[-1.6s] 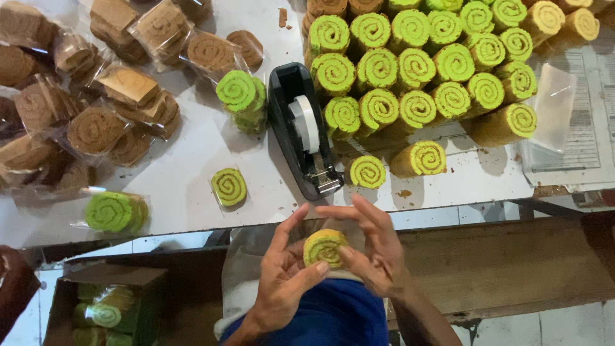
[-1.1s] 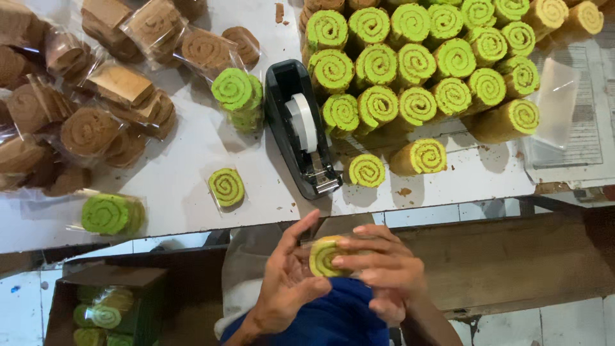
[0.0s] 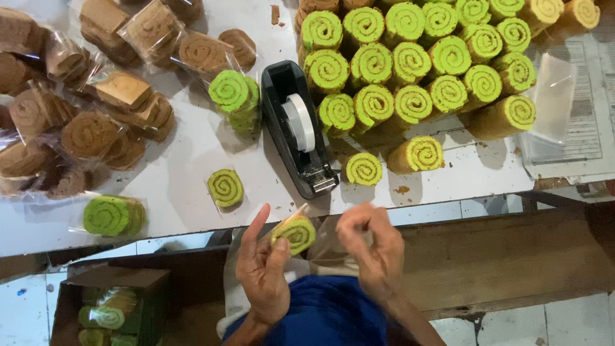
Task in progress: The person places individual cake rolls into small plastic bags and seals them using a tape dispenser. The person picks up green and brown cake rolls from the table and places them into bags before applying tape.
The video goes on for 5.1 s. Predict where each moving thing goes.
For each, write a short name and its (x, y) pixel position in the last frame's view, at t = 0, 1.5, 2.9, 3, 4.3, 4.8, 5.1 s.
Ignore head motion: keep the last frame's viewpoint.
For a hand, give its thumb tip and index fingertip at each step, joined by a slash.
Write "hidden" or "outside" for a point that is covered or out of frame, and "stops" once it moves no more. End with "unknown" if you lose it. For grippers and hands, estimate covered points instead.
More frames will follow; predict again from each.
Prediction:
green cake roll slice: (294, 235) (223, 186) stops
green cake roll slice: (363, 169) (363, 169) (327, 263) (338, 258) (338, 267) (315, 267) (312, 269)
small clear plastic bag: hidden (253, 239) hidden hidden (336, 263) (313, 263) (315, 266)
left hand: (283, 242)/(266, 210) (273, 234)/(277, 218) (338, 190)/(339, 187) (355, 203)/(353, 202) (324, 266)/(321, 232) (305, 264)/(303, 232) (302, 266)/(302, 233)
right hand: (341, 227)/(339, 235) (352, 213)/(347, 180) (331, 252)/(362, 198) (332, 256)/(376, 192) (387, 290)/(384, 264) (326, 177)/(326, 178) (335, 201)/(335, 202)

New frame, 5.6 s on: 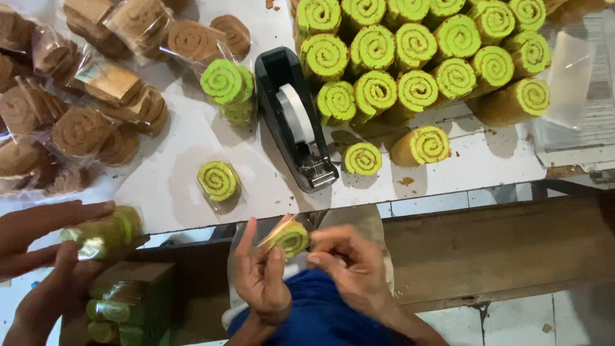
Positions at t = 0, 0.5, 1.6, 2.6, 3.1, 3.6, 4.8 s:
green cake roll slice: (289, 238) (226, 220) (216, 179) stops
stack of clear plastic bags: (571, 81) (571, 81) (571, 81) (573, 75) (588, 59) (592, 11) (489, 30)
small clear plastic bag: (286, 235) (227, 218) (216, 183) stops
left hand: (278, 251)/(253, 221) (236, 234)/(199, 215) (268, 248)/(286, 236) (269, 244)/(286, 235) (267, 248)/(282, 238) (269, 248)/(289, 235) (300, 170)/(320, 156)
right hand: (311, 254)/(316, 240) (360, 260)/(350, 219) (443, 108)/(443, 92) (562, 102)/(568, 93) (554, 94)/(593, 81) (603, 23)/outside (335, 293)/(319, 256)

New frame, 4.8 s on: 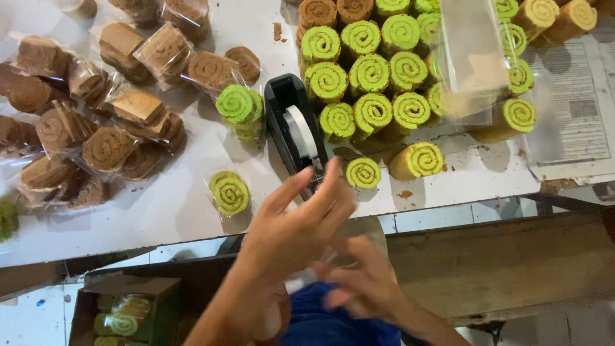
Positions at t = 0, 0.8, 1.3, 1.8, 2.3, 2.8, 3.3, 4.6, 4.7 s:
green cake roll slice: (362, 173) (354, 173) (376, 172) (365, 180) (357, 186) (294, 253) (302, 258) (318, 272) (316, 271)
small clear plastic bag: (312, 269) (321, 264) (326, 261) (313, 255) (315, 251) (303, 245) (306, 256) (316, 269) (314, 269)
left hand: (306, 181)/(324, 168) (347, 221)/(340, 241) (318, 261)/(326, 255) (303, 253)/(307, 244) (301, 252)/(306, 243) (297, 263)/(293, 230) (295, 264)/(298, 229) (322, 288)/(312, 235) (321, 287)/(312, 234)
right hand: (339, 297)/(323, 263) (357, 194)/(356, 176) (365, 183)/(370, 171) (360, 196)/(369, 178) (359, 205)/(361, 180) (310, 283)/(306, 246) (353, 266)/(350, 260) (343, 326)/(337, 306) (345, 327)/(336, 306)

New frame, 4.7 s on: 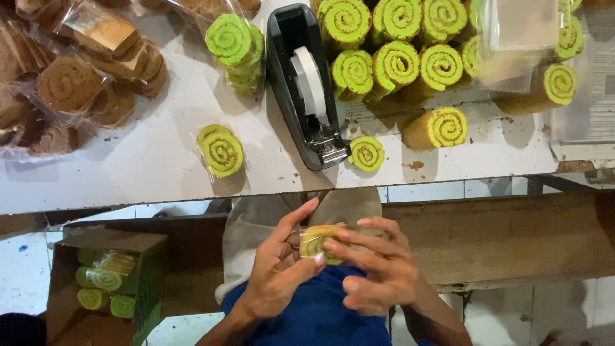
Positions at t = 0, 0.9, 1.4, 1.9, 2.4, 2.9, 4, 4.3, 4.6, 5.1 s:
green cake roll slice: (322, 244) (289, 229) (286, 214) (226, 145) (217, 100) (203, 94) stops
small clear plastic bag: (320, 241) (288, 225) (284, 212) (223, 143) (218, 101) (207, 98) stops
small clear plastic bag: hidden hidden hidden hidden hidden hidden (324, 202) (327, 212) (314, 204) (312, 207)
left hand: (324, 259)/(316, 203) (276, 230)/(266, 190) (272, 223)/(251, 190) (246, 163)/(221, 135) (230, 115)/(203, 82) (247, 156)/(196, 136) (302, 209)/(308, 180) (304, 207)/(306, 195) (288, 204)/(294, 185) (296, 204)/(296, 187)
right hand: (349, 303)/(343, 283) (340, 176)/(344, 177) (303, 232)/(329, 243) (323, 223)/(321, 239) (324, 225)/(322, 232) (522, 22)/(525, 10) (332, 219)/(337, 197) (394, 179)/(378, 172) (518, 4)/outside (381, 152)/(367, 119)

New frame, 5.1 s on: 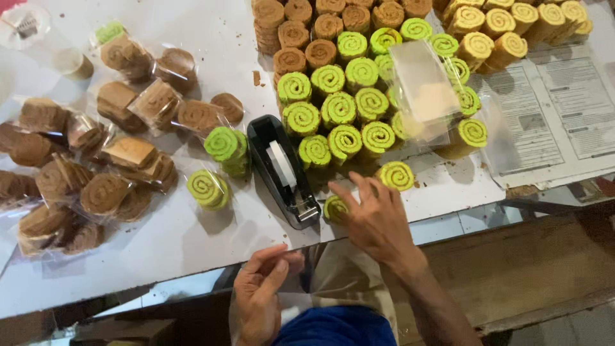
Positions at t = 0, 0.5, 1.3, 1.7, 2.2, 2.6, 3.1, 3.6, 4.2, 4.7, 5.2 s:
green cake roll slice: (336, 208) (344, 213) (311, 277) (315, 282) (312, 283) (305, 276) (289, 273) (290, 263) (191, 223) (210, 189) (210, 189)
small clear plastic bag: (300, 264) (299, 263) (312, 275) (320, 279) (312, 281) (307, 273) (291, 268) (291, 260) (191, 223) (211, 190) (211, 190)
left hand: (285, 263)/(285, 249) (276, 259)/(284, 249) (307, 283)/(310, 253) (317, 295)/(305, 246) (316, 297)/(305, 248) (294, 278)/(289, 243) (280, 278)/(273, 241) (281, 274)/(263, 247) (199, 242)/(169, 224) (225, 254)/(217, 233) (278, 278)/(292, 262)
right hand: (350, 208)/(333, 184) (343, 229)/(340, 199) (319, 304)/(318, 292) (328, 283)/(339, 228) (340, 326)/(335, 296) (345, 241)/(335, 225) (319, 226)/(319, 228) (303, 278)/(309, 282) (320, 275)/(317, 282) (422, 205)/(412, 199) (428, 93)/(431, 90)

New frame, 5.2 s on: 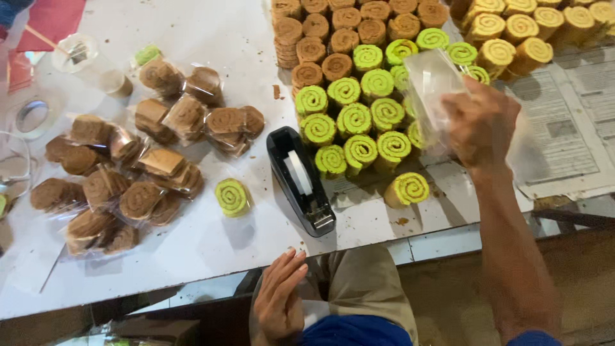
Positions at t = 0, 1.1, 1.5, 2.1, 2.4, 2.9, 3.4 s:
green cake roll slice: (411, 187) (423, 208) (328, 272) (330, 281) (329, 277) (331, 281) (324, 276)
left hand: (292, 284)/(306, 269) (314, 269)/(313, 251) (329, 280)/(325, 250) (317, 281)/(327, 256) (334, 300)/(321, 251) (334, 298)/(321, 249) (317, 282)/(311, 246)
right hand: (442, 102)/(446, 99) (410, 231)/(420, 202) (341, 287)/(336, 264) (342, 299)/(340, 292) (339, 281)/(349, 246) (354, 325)/(356, 310) (360, 277)/(360, 252)

